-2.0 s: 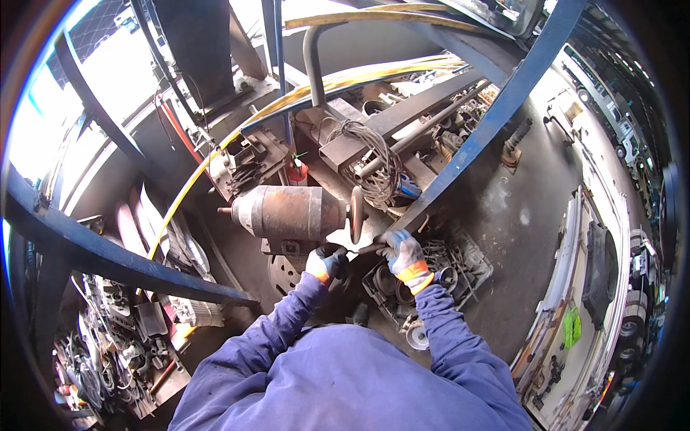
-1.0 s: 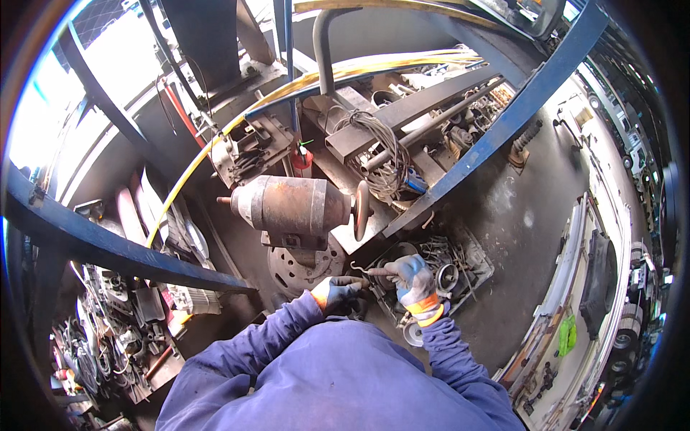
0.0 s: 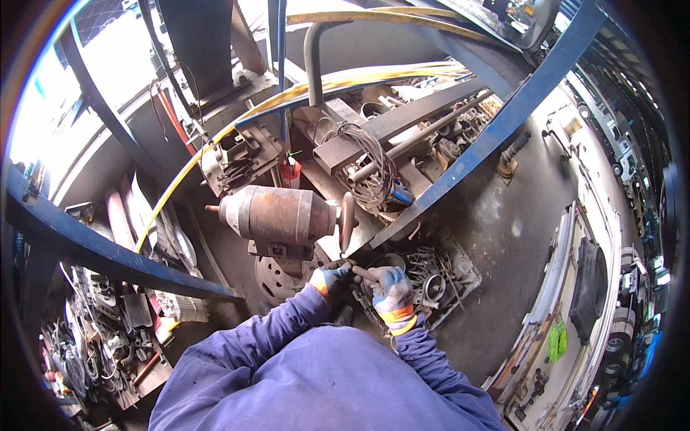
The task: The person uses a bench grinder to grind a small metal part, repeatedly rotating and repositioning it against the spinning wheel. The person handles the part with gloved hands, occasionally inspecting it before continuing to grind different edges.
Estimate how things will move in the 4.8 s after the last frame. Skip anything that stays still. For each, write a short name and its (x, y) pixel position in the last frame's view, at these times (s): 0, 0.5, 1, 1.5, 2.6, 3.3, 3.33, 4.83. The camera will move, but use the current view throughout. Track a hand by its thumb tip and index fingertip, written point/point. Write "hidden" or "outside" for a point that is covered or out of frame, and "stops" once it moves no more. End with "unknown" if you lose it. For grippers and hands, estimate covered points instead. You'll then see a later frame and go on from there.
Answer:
metal coil spring with hooked ends: (363, 273) (361, 273) (360, 286) (356, 291) (358, 290) (361, 261) (361, 261) (362, 276)
left hand: (350, 266)/(354, 266) (347, 268)/(355, 266) (332, 288)/(335, 276) (346, 300)/(351, 294) (351, 279)/(350, 278) (364, 263)/(366, 262) (363, 262)/(366, 262) (338, 269)/(340, 272)
right hand: (374, 281)/(375, 274) (374, 281)/(373, 275) (377, 292)/(369, 290) (371, 294)/(370, 284) (353, 297)/(355, 289) (359, 257)/(360, 260) (360, 258)/(361, 260) (375, 277)/(373, 269)

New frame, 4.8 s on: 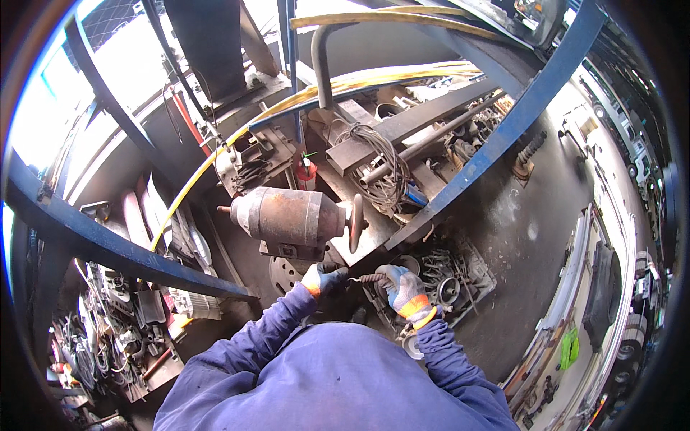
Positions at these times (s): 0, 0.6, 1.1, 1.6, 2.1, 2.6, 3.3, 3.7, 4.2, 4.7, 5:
metal coil spring with hooked ends: (371, 278) (369, 260) (371, 251) (369, 254) (377, 280) (374, 278) (375, 273) (378, 274) (371, 284) (368, 276) (371, 273)
left hand: (347, 270)/(349, 273) (342, 254)/(339, 253) (341, 248)/(344, 254) (340, 249)/(342, 249) (359, 278)/(372, 275) (361, 265)/(367, 266) (361, 259)/(362, 265) (365, 258)/(366, 261) (361, 268)/(368, 266) (360, 259)/(367, 263) (363, 266)/(371, 264)
right hand: (384, 279)/(382, 271) (380, 262)/(383, 256) (379, 254)/(382, 248) (381, 258)/(383, 251) (391, 286)/(391, 276) (377, 286)/(384, 279) (377, 276)/(383, 274) (378, 276)/(383, 275) (373, 296)/(382, 287) (370, 286)/(378, 279) (374, 283)/(380, 276)

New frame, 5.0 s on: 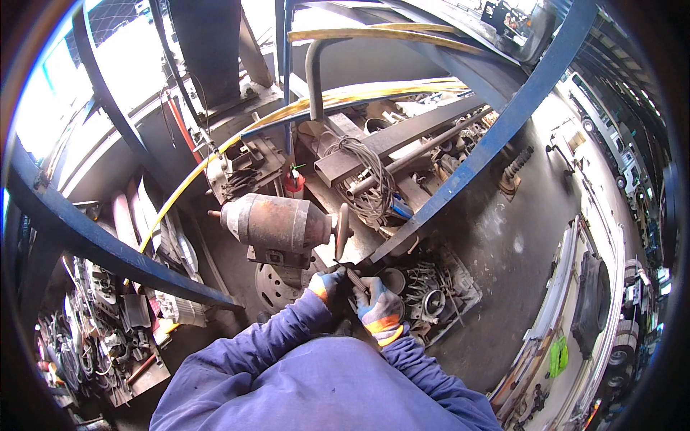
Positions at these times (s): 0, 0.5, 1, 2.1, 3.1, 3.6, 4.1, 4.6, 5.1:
metal coil spring with hooked ends: (356, 280) (357, 274) (355, 272) (353, 272) (358, 265) (342, 294) (328, 300) (342, 272) (349, 265)
left hand: (348, 273)/(356, 272) (345, 267)/(352, 270) (345, 270)/(353, 270) (326, 268)/(331, 269) (330, 261)/(335, 267) (331, 306)/(326, 280) (322, 308)/(327, 300) (316, 276)/(323, 266) (328, 270)/(332, 268)
right hand: (358, 289)/(365, 283) (359, 282)/(367, 278) (357, 281)/(366, 275) (359, 277)/(364, 273) (365, 268)/(373, 266) (344, 295)/(347, 291) (355, 289)/(347, 285) (361, 281)/(359, 287) (371, 269)/(365, 274)

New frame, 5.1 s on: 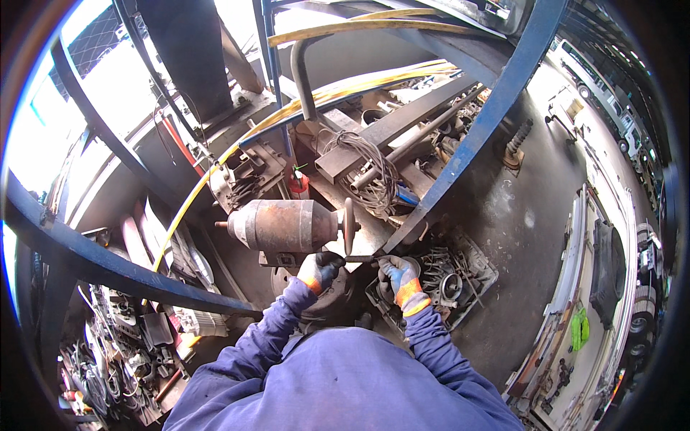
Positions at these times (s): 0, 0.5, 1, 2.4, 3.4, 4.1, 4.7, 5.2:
metal coil spring with hooked ends: (360, 259) (358, 258) (345, 259) (349, 260) (352, 260) (354, 260) (368, 259) (368, 259)
left hand: (340, 266)/(343, 264) (337, 266)/(341, 262) (324, 267)/(330, 261) (327, 266)/(332, 264) (332, 265)/(335, 262) (333, 262)/(335, 262) (348, 264)/(352, 256) (348, 262)/(352, 259)
right hand: (383, 260)/(377, 266) (381, 257)/(377, 264) (368, 258)/(364, 266) (368, 261)/(368, 266) (374, 262)/(372, 265) (374, 263)/(372, 265) (389, 260)/(385, 264) (389, 260)/(386, 265)

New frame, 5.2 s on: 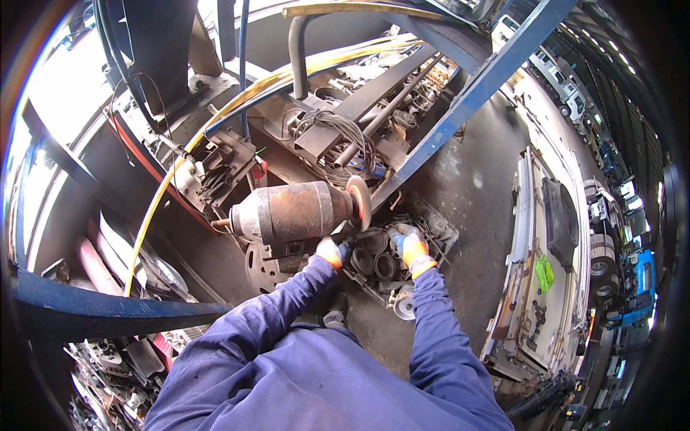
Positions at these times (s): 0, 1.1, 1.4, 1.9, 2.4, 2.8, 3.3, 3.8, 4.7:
metal coil spring with hooked ends: (369, 233) (363, 234) (360, 234) (351, 237) stops
left hand: (350, 240)/(352, 236) (348, 241)/(350, 238) (342, 239)/(344, 236) (331, 246)/(333, 244) (330, 247)/(335, 244) (332, 243)/(336, 241) (338, 240)/(337, 240) (333, 246)/(329, 245) (336, 241)/(333, 240)
right hand: (390, 230)/(387, 235) (386, 231)/(387, 238) (378, 232)/(377, 238) (370, 233)/(369, 235) stops

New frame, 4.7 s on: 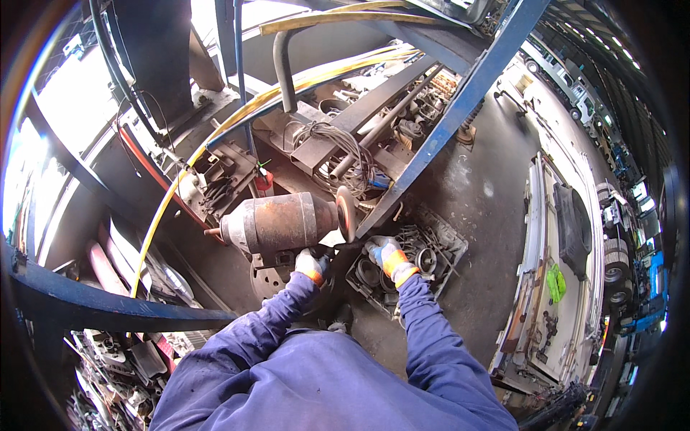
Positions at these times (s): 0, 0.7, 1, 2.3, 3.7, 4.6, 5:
left hand: (330, 252)/(328, 250) (326, 255)/(326, 253) (321, 254)/(322, 251) (333, 253)/(332, 254) (338, 251)/(340, 256) (322, 255)/(327, 261) (316, 255)/(321, 262)

